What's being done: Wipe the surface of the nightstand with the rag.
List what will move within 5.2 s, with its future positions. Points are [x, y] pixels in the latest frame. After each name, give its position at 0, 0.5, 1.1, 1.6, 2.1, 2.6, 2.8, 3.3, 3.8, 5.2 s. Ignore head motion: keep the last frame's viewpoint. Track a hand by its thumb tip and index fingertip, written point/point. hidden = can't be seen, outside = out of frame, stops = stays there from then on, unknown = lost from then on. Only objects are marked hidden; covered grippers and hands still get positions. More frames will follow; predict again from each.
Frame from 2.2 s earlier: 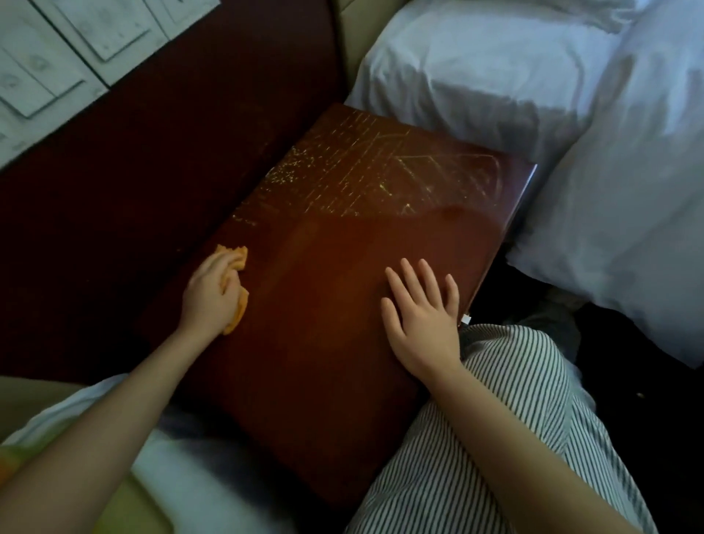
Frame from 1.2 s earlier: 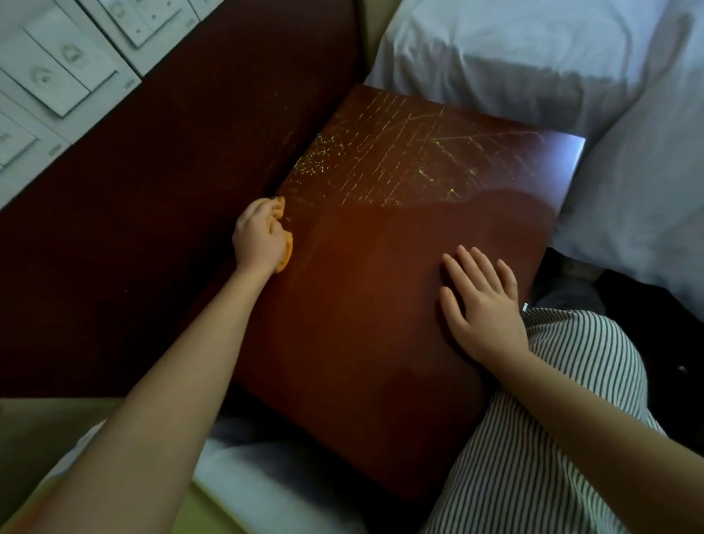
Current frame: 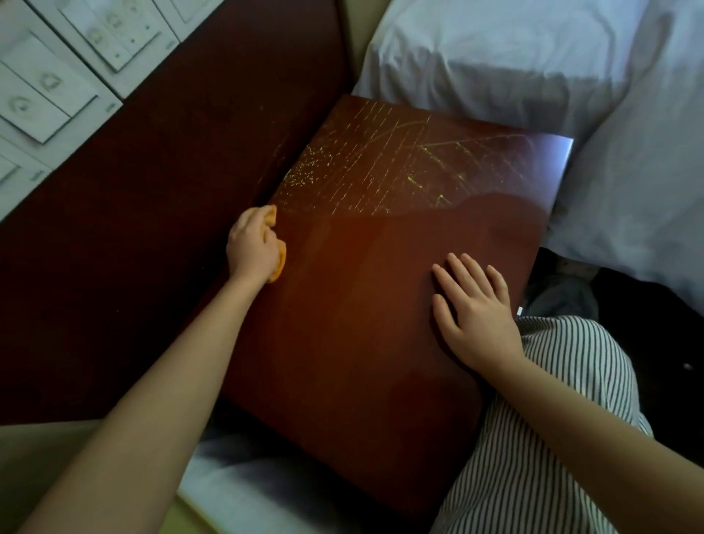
orange rag: [272, 242] [271, 249] [268, 248] [283, 265] [320, 264] [318, 243] [297, 268] [337, 258] [341, 243] [313, 234]
left hand: [265, 226]/[270, 206] [264, 231]/[273, 214] [265, 231]/[278, 216] [280, 256]/[300, 241] [316, 252]/[336, 236] [309, 228]/[323, 210] [293, 257]/[315, 241] [336, 246]/[356, 230] [337, 227]/[347, 212] [320, 224]/[315, 212]

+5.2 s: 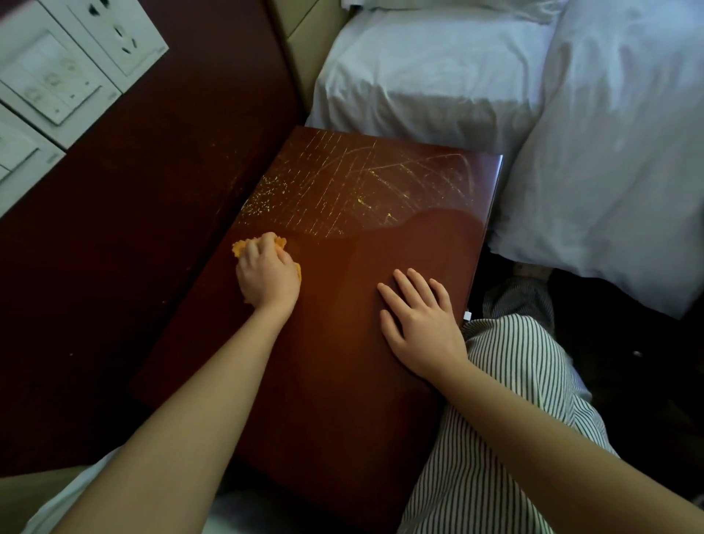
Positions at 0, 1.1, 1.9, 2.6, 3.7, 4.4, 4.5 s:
orange rag: [271, 260] [281, 266] [284, 259] [314, 262] [294, 254] [289, 248] [310, 253]
left hand: [276, 249]/[272, 238] [285, 261]/[283, 244] [286, 252]/[285, 235] [312, 251]/[317, 231] [292, 241]/[293, 225] [286, 235]/[288, 219] [309, 240]/[316, 225]

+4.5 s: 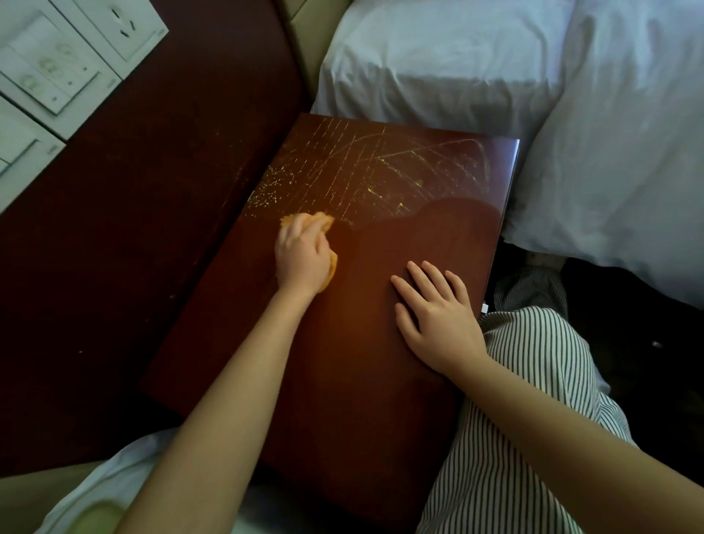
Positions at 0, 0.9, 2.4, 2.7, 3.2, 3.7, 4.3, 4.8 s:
orange rag: [319, 246] [304, 272] [317, 256] [363, 253] [347, 244] [365, 271] [381, 273] [409, 250]
left hand: [318, 232]/[325, 216] [307, 260]/[317, 241] [314, 242]/[319, 224] [362, 243]/[372, 227] [344, 232]/[345, 213] [367, 256]/[373, 236] [382, 260]/[388, 239] [411, 235]/[414, 216]
right hand: [398, 302]/[398, 280] [398, 301]/[397, 280] [397, 303]/[396, 282] [397, 303]/[396, 283] [396, 303]/[394, 283] [443, 262]/[436, 232] [434, 260]/[437, 220] [444, 253]/[447, 217]

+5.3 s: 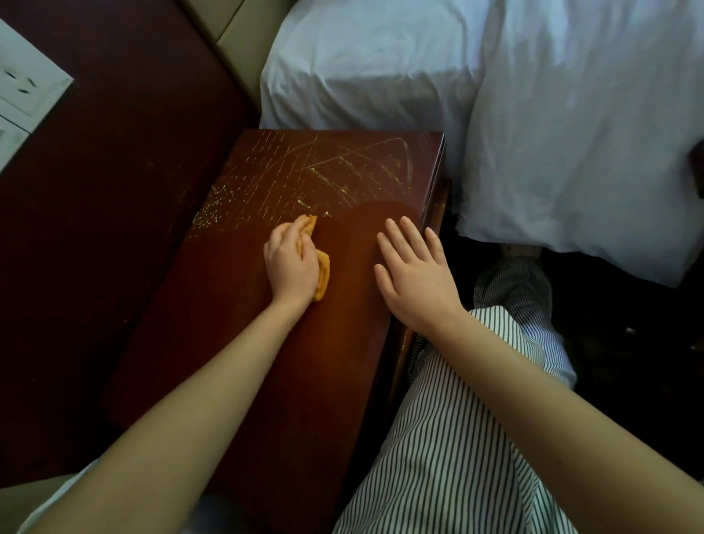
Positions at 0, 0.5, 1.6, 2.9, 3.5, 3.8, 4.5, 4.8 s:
orange rag: [312, 255] [342, 282] [353, 231] [392, 225] [409, 228] [402, 262] [206, 318] [187, 280]
left hand: [303, 234]/[302, 216] [342, 267]/[355, 248] [347, 211]/[348, 194] [391, 206]/[396, 188] [406, 208]/[411, 192] [403, 248]/[413, 230] [196, 303]/[203, 285] [174, 264]/[179, 247]
right hand: [374, 257]/[379, 221] [371, 257]/[377, 222] [393, 272]/[394, 231] [434, 251]/[444, 218] [440, 251]/[452, 220] [429, 256]/[439, 222] [299, 296]/[296, 266] [284, 293]/[289, 267]

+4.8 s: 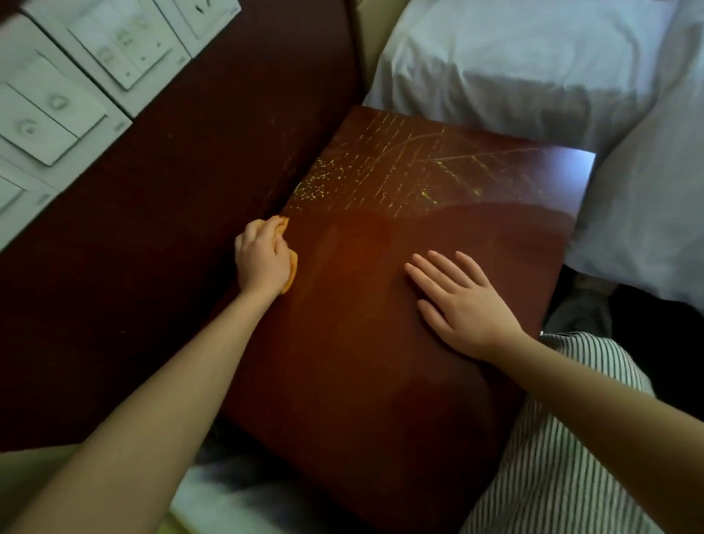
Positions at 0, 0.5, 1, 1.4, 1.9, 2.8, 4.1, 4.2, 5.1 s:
orange rag: [283, 253] [280, 254] [301, 236] [297, 225] [293, 237] [328, 243] [342, 248] [334, 258] [301, 235]
left hand: [276, 233]/[280, 216] [280, 241]/[297, 225] [295, 217]/[308, 201] [289, 205]/[291, 186] [290, 219]/[303, 203] [325, 227]/[332, 209] [345, 233]/[360, 216] [335, 247]/[354, 230] [297, 220]/[300, 201]
right hand: [418, 290]/[411, 262] [420, 293]/[407, 251] [421, 292]/[409, 248] [421, 292]/[408, 247] [421, 291]/[409, 247] [422, 291]/[411, 246] [422, 291]/[412, 258] stops

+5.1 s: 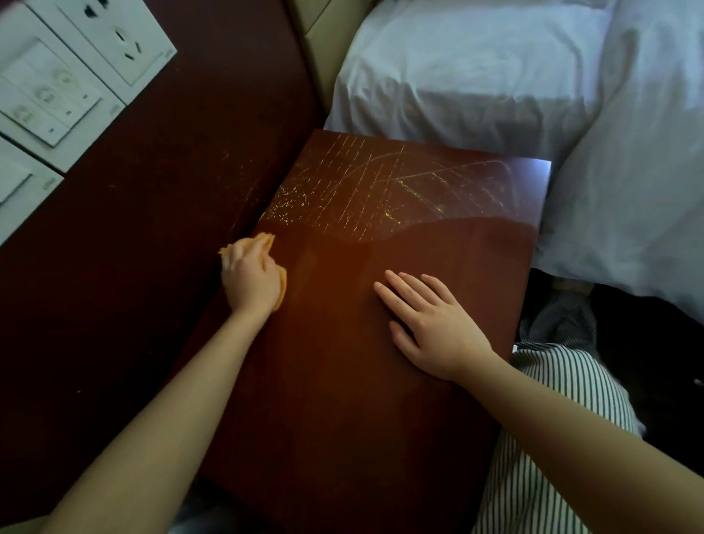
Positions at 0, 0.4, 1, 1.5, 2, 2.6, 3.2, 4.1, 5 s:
orange rag: [267, 266] [303, 280] [312, 264] [292, 250] [285, 260] [292, 264] [307, 266] [338, 254] [316, 273]
left hand: [262, 252]/[264, 232] [304, 268]/[316, 247] [309, 250]/[318, 230] [290, 240]/[288, 218] [284, 246]/[287, 226] [292, 250]/[299, 230] [309, 251]/[320, 233] [336, 242]/[345, 222] [317, 261]/[329, 242]

